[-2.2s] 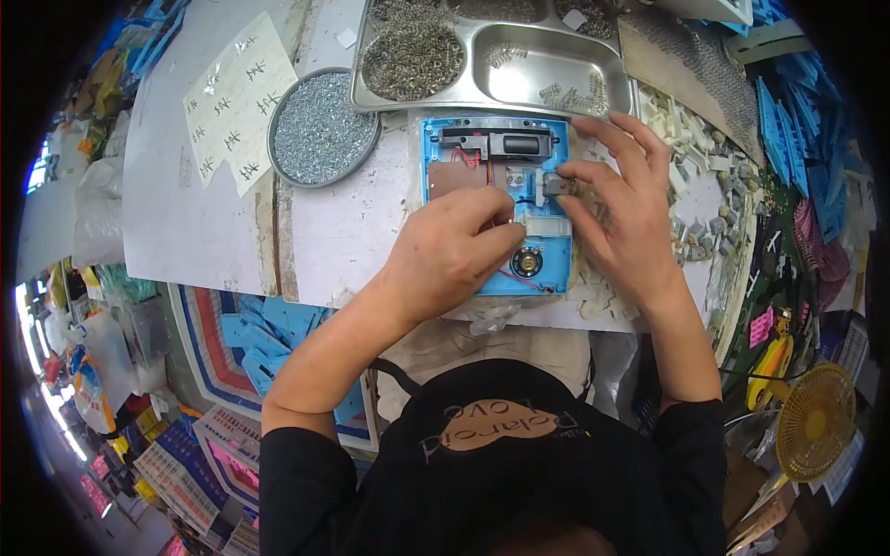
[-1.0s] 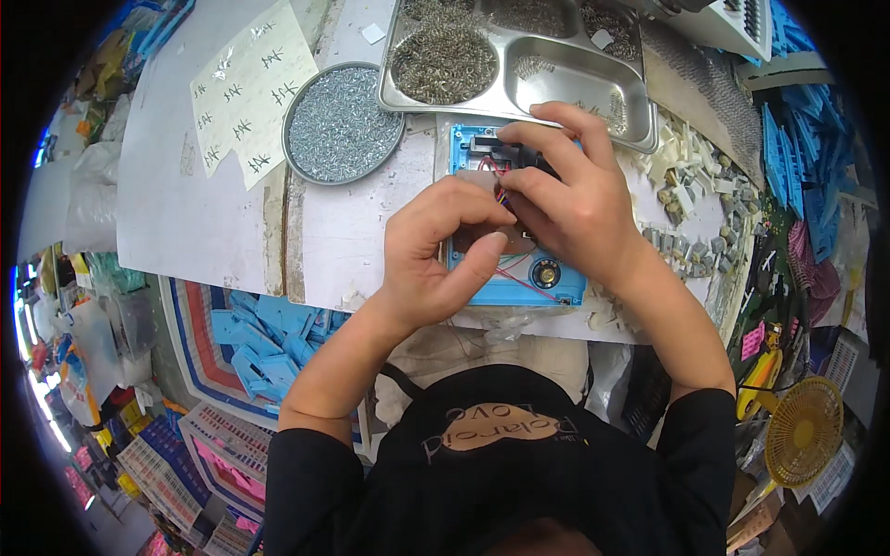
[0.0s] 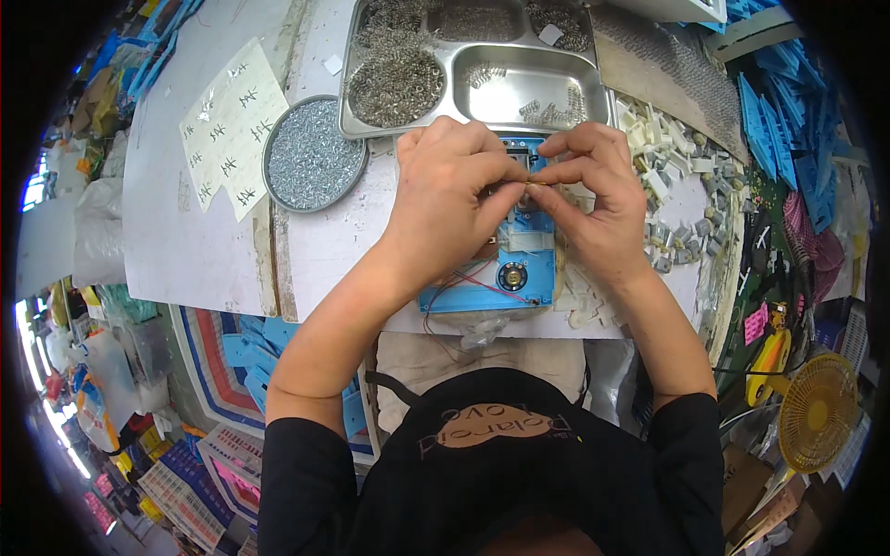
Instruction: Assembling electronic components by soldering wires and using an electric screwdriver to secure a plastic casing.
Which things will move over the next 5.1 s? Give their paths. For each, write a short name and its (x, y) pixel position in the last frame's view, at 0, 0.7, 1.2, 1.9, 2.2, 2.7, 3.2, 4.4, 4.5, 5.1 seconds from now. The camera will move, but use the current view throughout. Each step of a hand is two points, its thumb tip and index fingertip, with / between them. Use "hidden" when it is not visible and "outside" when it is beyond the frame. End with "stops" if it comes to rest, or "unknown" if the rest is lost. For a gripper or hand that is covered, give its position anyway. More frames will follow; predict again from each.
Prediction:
black soldering iron: hidden hidden hidden (725, 327) (630, 300) (618, 293) (624, 295) (625, 284) (625, 283) (616, 278)
left hand: (514, 190)/(518, 181) (525, 200)/(535, 189) (522, 214)/(532, 208) (517, 210)/(522, 207) (515, 210)/(519, 208) (514, 211)/(520, 207) (513, 211)/(520, 205) (515, 199)/(525, 193) stops
right hand: (533, 192)/(542, 178) (636, 235)/(646, 230) (800, 317)/(793, 304) (718, 335)/(733, 310) (610, 304)/(628, 281) (599, 296)/(613, 275) (605, 296)/(622, 276) (606, 283)/(622, 264) (605, 284)/(621, 262) (596, 278)/(610, 257)

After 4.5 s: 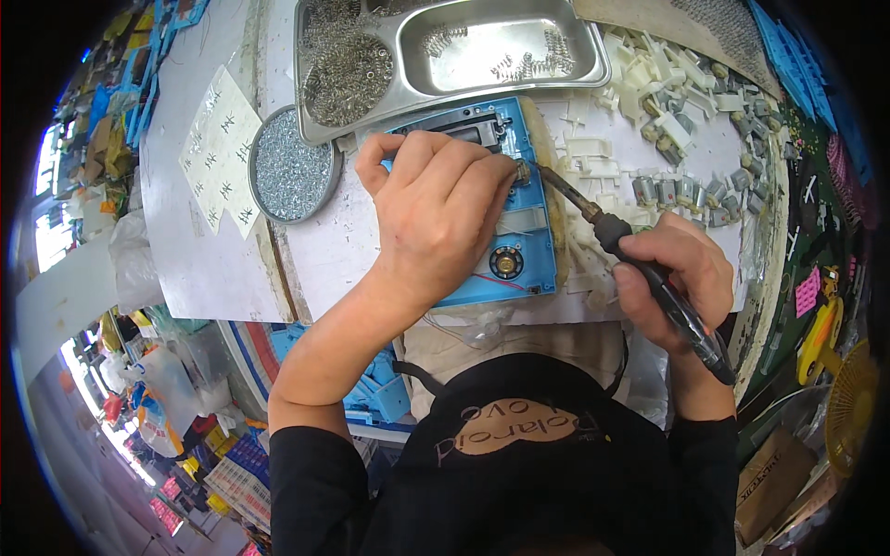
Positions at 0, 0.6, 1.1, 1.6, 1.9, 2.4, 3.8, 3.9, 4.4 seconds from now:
black soldering iron: (637, 264) (625, 258) (635, 265) (644, 261) (657, 255) (663, 243) (532, 158) (593, 169) (584, 252)
thin red wire: hidden hidden hidden hidden hidden (408, 169) (459, 155) stops
left hand: (500, 173)/(505, 167) (498, 174)/(507, 166) (501, 177)/(501, 168) (499, 174)/(506, 166) (434, 189)/(435, 166) (404, 186)/(392, 178) (455, 172)/(450, 167) (461, 175)/(449, 173) (448, 171)/(439, 170)
right hand: (615, 266)/(629, 239) (603, 259)/(613, 234) (610, 266)/(626, 240) (622, 264)/(640, 240) (639, 261)/(659, 234) (648, 255)/(667, 218) (498, 172)/(492, 109) (556, 186)/(565, 142) (558, 257)/(574, 223)

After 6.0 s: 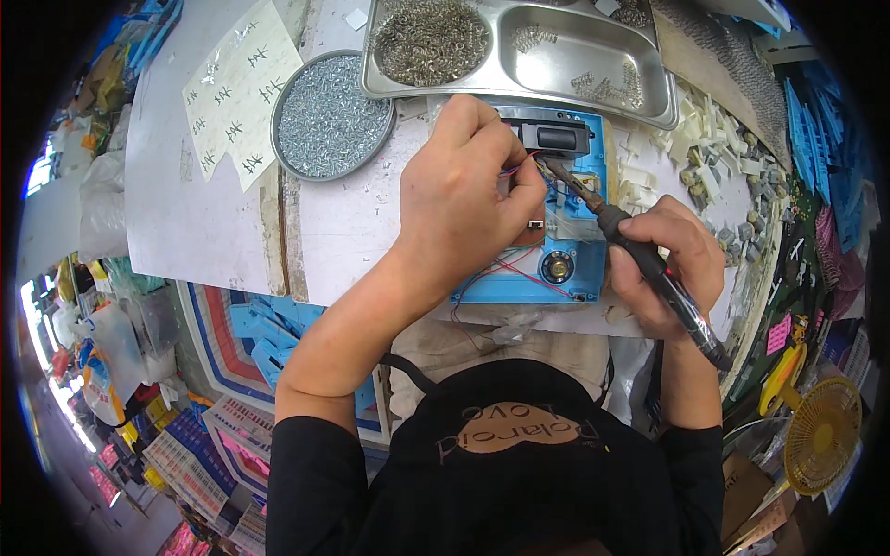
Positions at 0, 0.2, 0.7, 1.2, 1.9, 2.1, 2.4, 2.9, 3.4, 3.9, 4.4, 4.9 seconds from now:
black soldering iron: (636, 252) (638, 254) (656, 268) (658, 268) (705, 270) (703, 277) (701, 275) (664, 310) (660, 305) (686, 305) stops
thin red wire: (528, 158) (529, 158) (530, 153) (532, 154) (495, 153) stops
left hand: (521, 164)/(513, 162) (522, 162)/(513, 160) (518, 160)/(512, 163) (524, 167)/(513, 164) (553, 233)/(564, 221) (560, 230)/(571, 221) (558, 225)/(560, 217) (531, 246)/(546, 235) (528, 247)/(548, 236) (529, 247)/(548, 237) (538, 248)/(553, 238) (536, 250)/(551, 236)
right hand: (610, 246)/(626, 223) (612, 252)/(628, 226) (629, 268)/(653, 245) (630, 267)/(654, 243) (683, 280)/(714, 255) (684, 283)/(712, 261) (682, 280)/(710, 258) (651, 320)/(665, 295) (641, 312)/(651, 287) (673, 313)/(683, 282) (675, 315)/(686, 280) (665, 318)/(679, 285)

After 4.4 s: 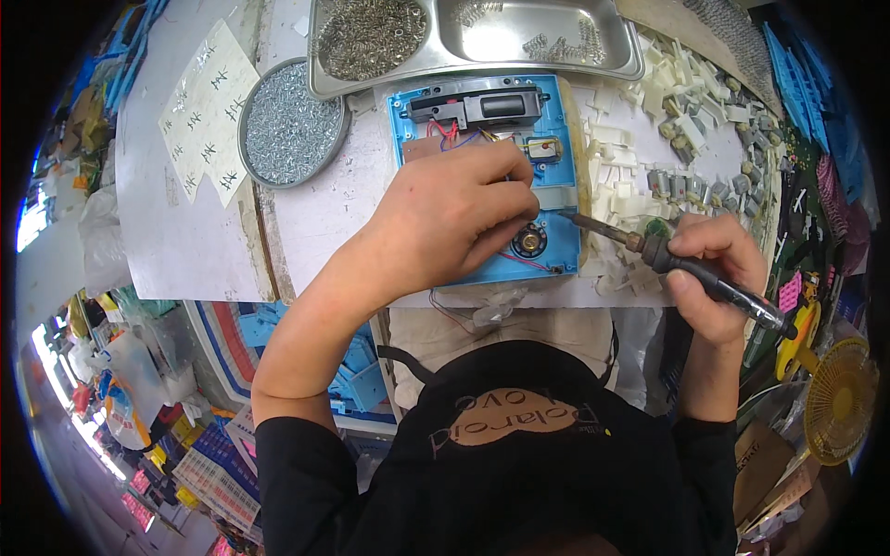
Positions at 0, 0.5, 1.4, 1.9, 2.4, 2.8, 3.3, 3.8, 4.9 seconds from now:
black soldering iron: (677, 265) (672, 272) (663, 272) (658, 273) (673, 276) (712, 263) (718, 267) (804, 301) (660, 238)
thin red wire: (445, 132) (445, 132) (445, 132) (445, 132) (445, 132) (445, 132) (445, 132) (445, 132) (481, 130)
left hand: (510, 223)/(522, 211) (507, 225)/(518, 209) (512, 222)/(522, 211) (512, 223)/(523, 213) (512, 223)/(523, 213) (510, 255)/(539, 241) (519, 256)/(531, 235) (483, 239)/(502, 207) (474, 147)/(464, 141)
right hand: (667, 280)/(675, 241) (656, 285)/(667, 247) (646, 285)/(656, 252) (638, 284)/(648, 255) (655, 290)/(667, 254) (705, 279)/(717, 244) (711, 280)/(722, 246) (808, 313)/(811, 289) (639, 251)/(664, 210)

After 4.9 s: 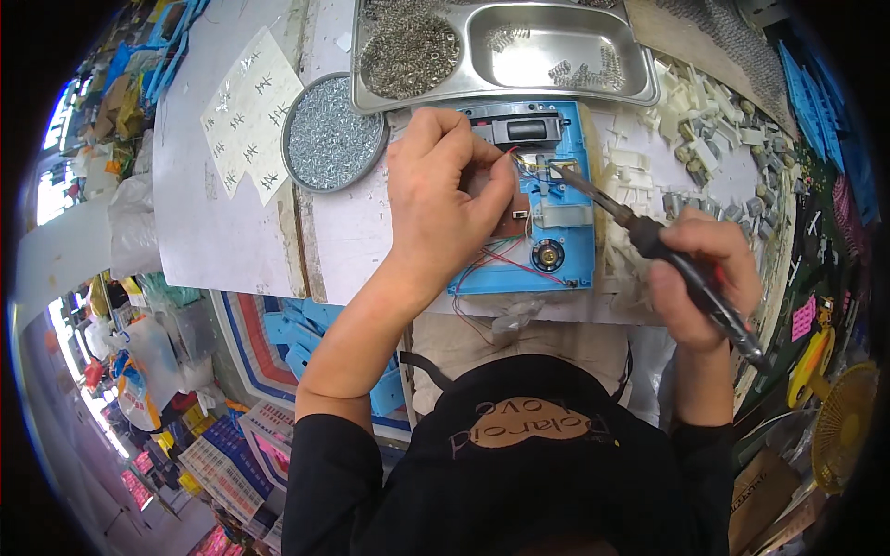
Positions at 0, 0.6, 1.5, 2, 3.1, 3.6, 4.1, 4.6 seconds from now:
black soldering iron: (666, 256) (619, 249) (616, 248) (779, 302) hidden hidden hidden hidden
left hand: (501, 167)/(491, 160) (504, 169)/(493, 164) (505, 167)/(495, 165) (496, 160)/(482, 162) (496, 165)/(484, 167) (490, 173)/(481, 159) (536, 195)/(548, 175) (531, 203)/(548, 171)
right hand: (646, 267)/(670, 229) (594, 242)/(607, 221) (593, 239)/(598, 220) (772, 302)/(793, 295) (805, 296)/(804, 256) (783, 288)/(782, 243) (654, 210)/(653, 197) (570, 168)/(598, 167)

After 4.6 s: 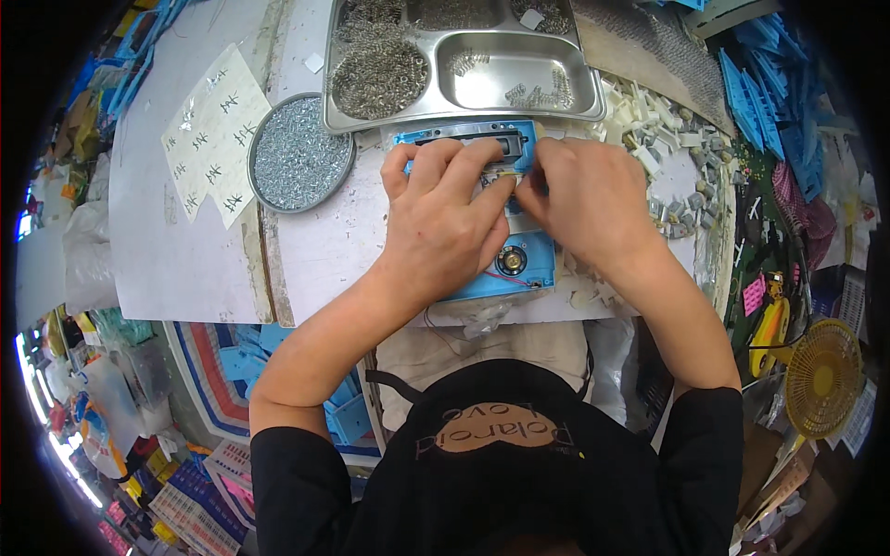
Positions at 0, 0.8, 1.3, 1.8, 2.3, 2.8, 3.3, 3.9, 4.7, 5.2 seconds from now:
blue plastic casing cover: hidden hidden hidden hidden hidden hidden (774, 58) hidden (457, 81) (491, 200)
small white plastic bracket: hidden (546, 175) (521, 178) (524, 181) (520, 183) (529, 180) (520, 184) (520, 184) (520, 184) hidden
left hand: (492, 214)/(507, 184) (497, 211)/(511, 187) (498, 211)/(512, 186) (498, 205)/(501, 180) (509, 168)/(511, 151) (477, 271)/(488, 236) (454, 267)/(477, 245) (443, 252)/(470, 230) (435, 94)/(392, 42) (473, 231)/(405, 146)
right hand: (527, 181)/(551, 178) (552, 178)/(559, 179) (539, 182)/(553, 167) (541, 177)/(549, 184) (535, 185)/(551, 186) (551, 178)/(560, 159) (788, 44)/(785, 57) unknown

